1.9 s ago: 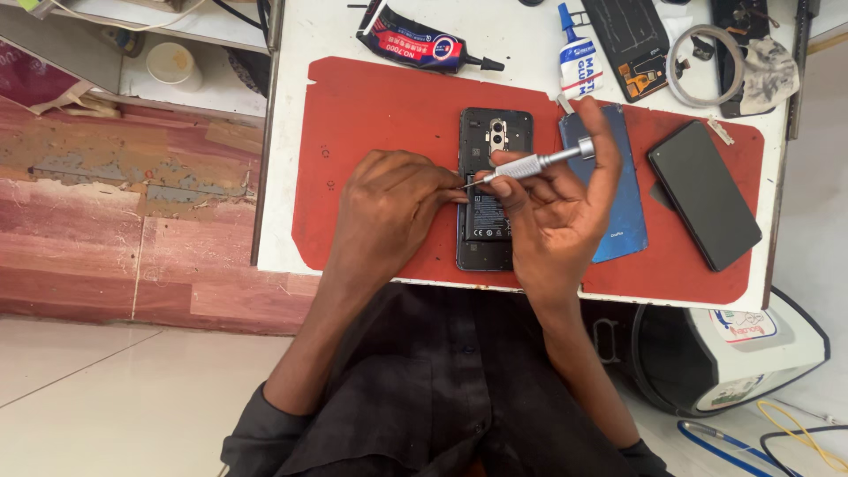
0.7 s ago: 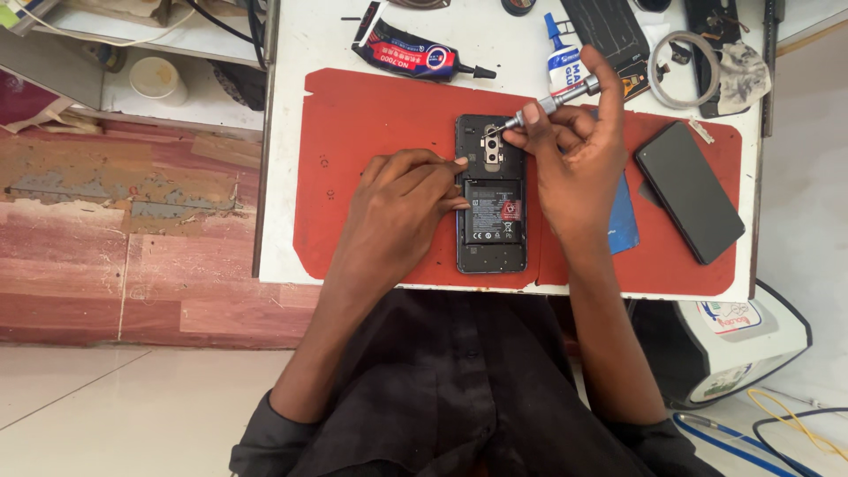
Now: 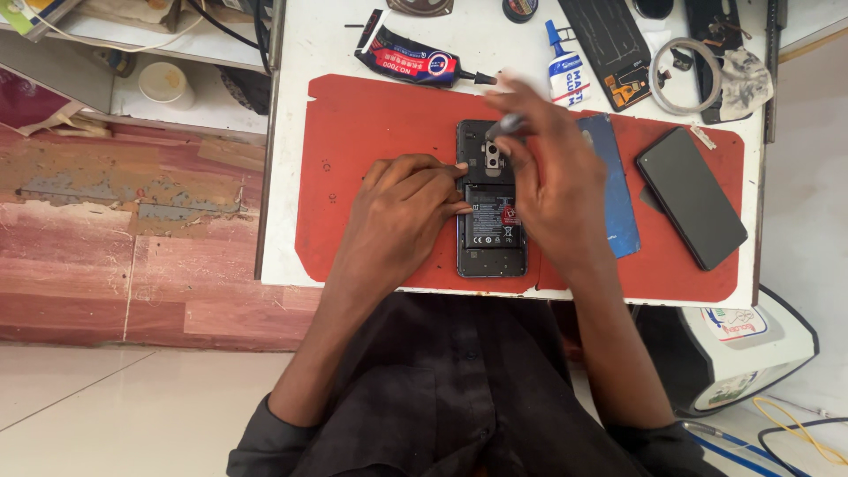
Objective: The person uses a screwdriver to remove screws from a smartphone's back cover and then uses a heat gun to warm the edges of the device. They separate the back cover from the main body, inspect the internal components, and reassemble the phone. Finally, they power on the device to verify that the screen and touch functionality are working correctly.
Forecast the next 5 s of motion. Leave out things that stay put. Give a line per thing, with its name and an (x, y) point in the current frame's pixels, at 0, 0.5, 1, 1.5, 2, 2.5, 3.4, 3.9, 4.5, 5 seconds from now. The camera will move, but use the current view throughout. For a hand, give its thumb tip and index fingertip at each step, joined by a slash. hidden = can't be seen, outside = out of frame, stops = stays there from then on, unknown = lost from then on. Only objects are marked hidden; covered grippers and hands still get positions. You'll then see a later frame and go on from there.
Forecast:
silver precision screwdriver: (510, 123) (517, 115) (526, 114) (655, 102) (537, 177) (525, 182) (566, 104) stops
right hand: (502, 140)/(503, 89) (515, 127)/(516, 68) (526, 120)/(533, 64) (616, 114)/(732, 71) (514, 190)/(594, 138) (503, 194)/(577, 133) (549, 109)/(621, 60) stops

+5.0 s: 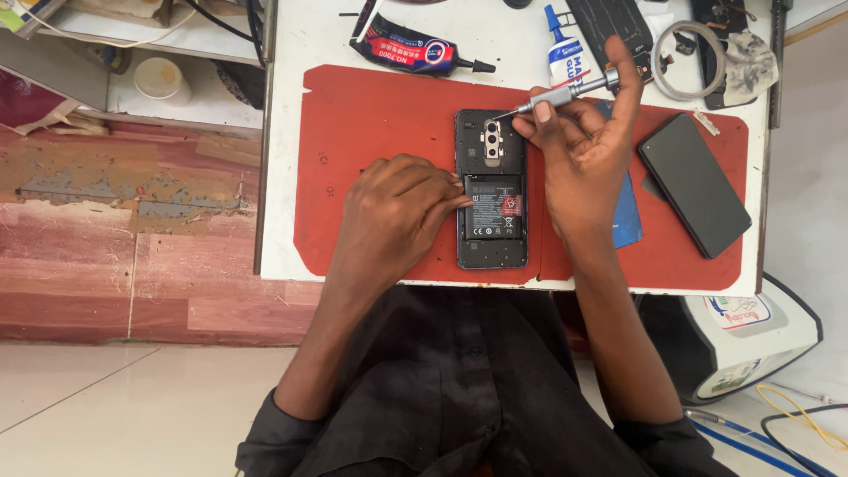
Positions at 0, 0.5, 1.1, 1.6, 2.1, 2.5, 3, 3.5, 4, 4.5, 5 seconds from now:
silver precision screwdriver: (559, 95) (560, 96) (560, 95) (559, 95) (559, 95) (554, 94) (521, 87) (514, 82) (525, 81) stops
left hand: (464, 198)/(452, 194) (465, 198)/(453, 194) (466, 198)/(454, 194) (465, 199)/(453, 195) (465, 199)/(451, 195) (465, 200)/(451, 195) (465, 201)/(452, 194) (464, 198)/(451, 196) (463, 200)/(452, 196) (465, 195)/(446, 193) (423, 164)/(413, 164)
right hand: (543, 106)/(617, 53) (542, 105)/(619, 52) (541, 105)/(618, 52) (541, 106)/(622, 46) (538, 104)/(623, 42) (525, 106)/(603, 45) (521, 96)/(519, 37) (528, 93)/(503, 43) (525, 97)/(520, 38) (536, 96)/(523, 39) (519, 95)/(518, 32)

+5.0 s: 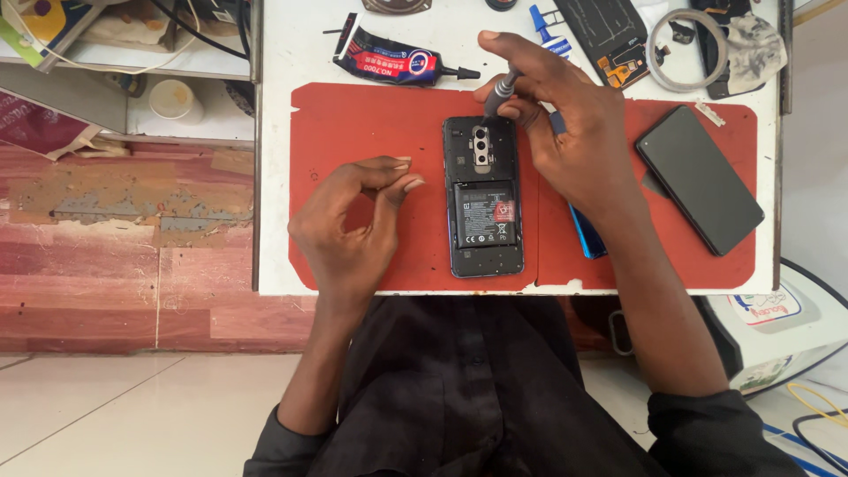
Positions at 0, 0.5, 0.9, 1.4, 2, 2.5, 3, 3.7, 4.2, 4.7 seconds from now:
silver precision screwdriver: (502, 89) (609, 56) (585, 92) (572, 88) (589, 90) (605, 69) (584, 73) (572, 79) (528, 139) (532, 155)
left hand: (406, 174)/(396, 175) (417, 180)/(402, 180) (427, 192)/(430, 177) (437, 193)/(436, 188) (462, 192)/(451, 161) (462, 189)/(440, 190) (458, 188)/(444, 183) (456, 191)/(447, 180) (461, 199)/(452, 186) (468, 201)/(454, 193)
right hand: (501, 99)/(490, 38) (614, 82)/(710, 21) (592, 126)/(660, 87) (565, 138)/(628, 94) (578, 135)/(645, 98) (586, 133)/(664, 95) (570, 140)/(641, 98) (562, 145)/(627, 103) (518, 214)/(570, 155) (523, 229)/(588, 169)

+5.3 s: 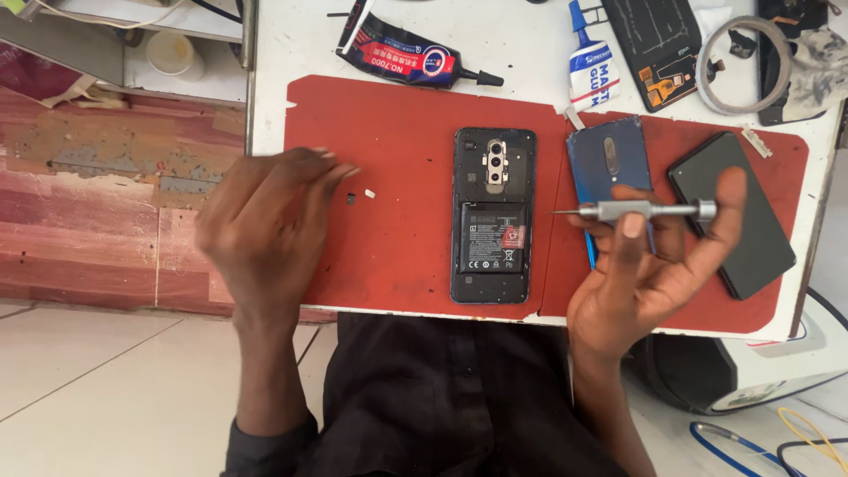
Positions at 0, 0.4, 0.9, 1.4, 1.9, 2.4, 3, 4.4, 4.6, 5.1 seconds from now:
silver precision screwdriver: (633, 211) (626, 231) (600, 231) (575, 232) (551, 264) stops
blue phone back cover: (612, 189) (612, 189) (612, 189) (612, 189) (614, 192) (643, 196) (755, 192) (545, 60) (543, 56) (530, 49)
left hand: (344, 155)/(326, 160) (381, 151)/(378, 147) (384, 145)/(378, 144) (385, 151)/(369, 156) (457, 284)/(452, 260) (475, 278)/(446, 267) (496, 272)/(467, 259) (509, 46)/(513, 40) (509, 55)/(508, 55) (515, 49)/(499, 60)
right hand: (637, 217)/(731, 191) (644, 225)/(713, 196) (564, 229)/(582, 197) (556, 212)/(571, 194) (583, 230)/(626, 203) (642, 256)/(661, 204) (785, 246)/(798, 250) (512, 124)/(498, 111) (500, 144)/(497, 121) (501, 139)/(516, 125)

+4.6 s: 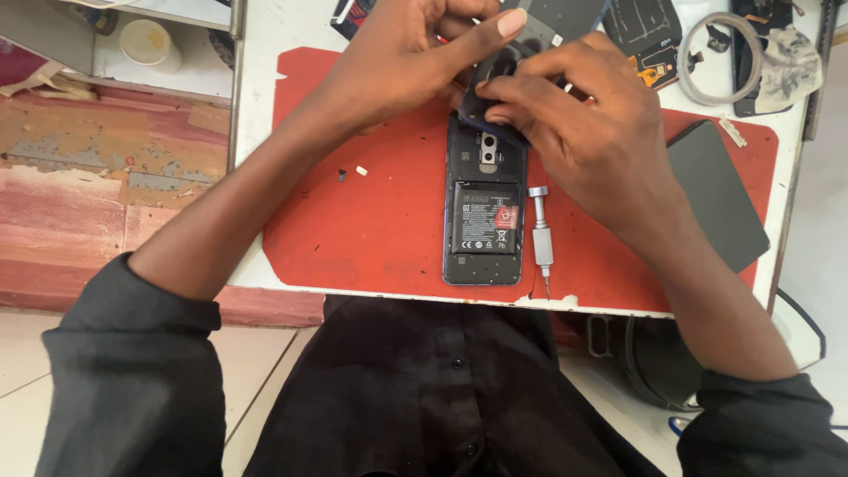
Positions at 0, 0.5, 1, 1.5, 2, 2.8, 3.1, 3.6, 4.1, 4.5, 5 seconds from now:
blue phone back cover: (537, 40) (524, 34) (535, 25) (527, 24) (529, 24) (517, 29) (516, 26) (529, 24) (523, 32) (496, 46) (482, 51)
left hand: (510, 25)/(506, 33) (515, 20)/(496, 38) (500, 36)/(504, 28) (494, 37)/(469, 40) (493, 45)/(490, 28) (495, 19)/(509, 28) (484, 42)/(465, 37) (487, 48)/(502, 14) (491, 54)/(491, 40) (508, 54)/(502, 7) (481, 58)/(485, 17)
right hand: (498, 115)/(497, 88) (499, 112)/(514, 96) (516, 107)/(499, 73) (489, 117)/(489, 100) (510, 115)/(497, 92) (498, 112)/(491, 93) (491, 113)/(495, 88) (650, 18)/(643, 9) (577, 32)/(581, 38) (555, 30)/(568, 43) (592, 45)/(576, 63)

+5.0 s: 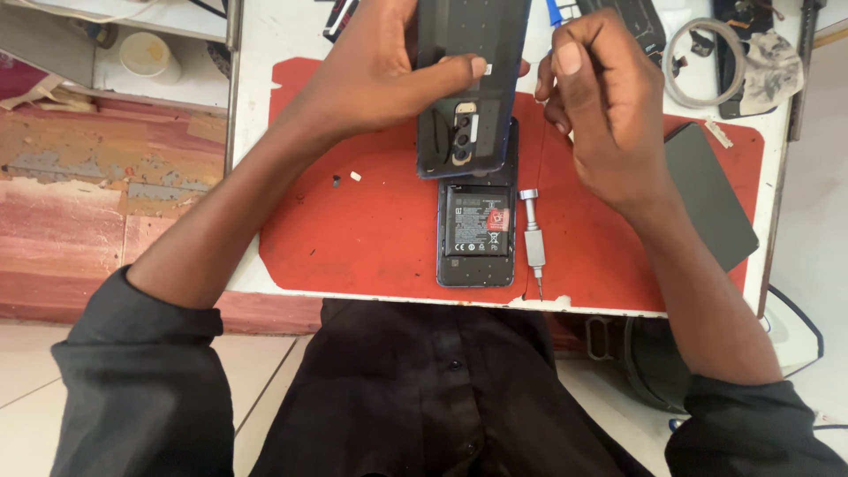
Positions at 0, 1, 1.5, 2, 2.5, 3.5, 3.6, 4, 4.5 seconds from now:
blue phone back cover: (469, 64) (445, 30) (436, 23) (419, 10) (411, 13) (414, 34) (429, 46) (448, 62) (465, 80)
blue electric rotary tool: hidden hidden hidden hidden (486, 317) (503, 317) (506, 312) (505, 305) (523, 295)
left hand: (468, 70)/(471, 31) (452, 50)/outside outside outside outside outside outside outside (479, 31)/(541, 36)
right hand: (573, 55)/(559, 72) (600, 109)/(584, 86) unknown

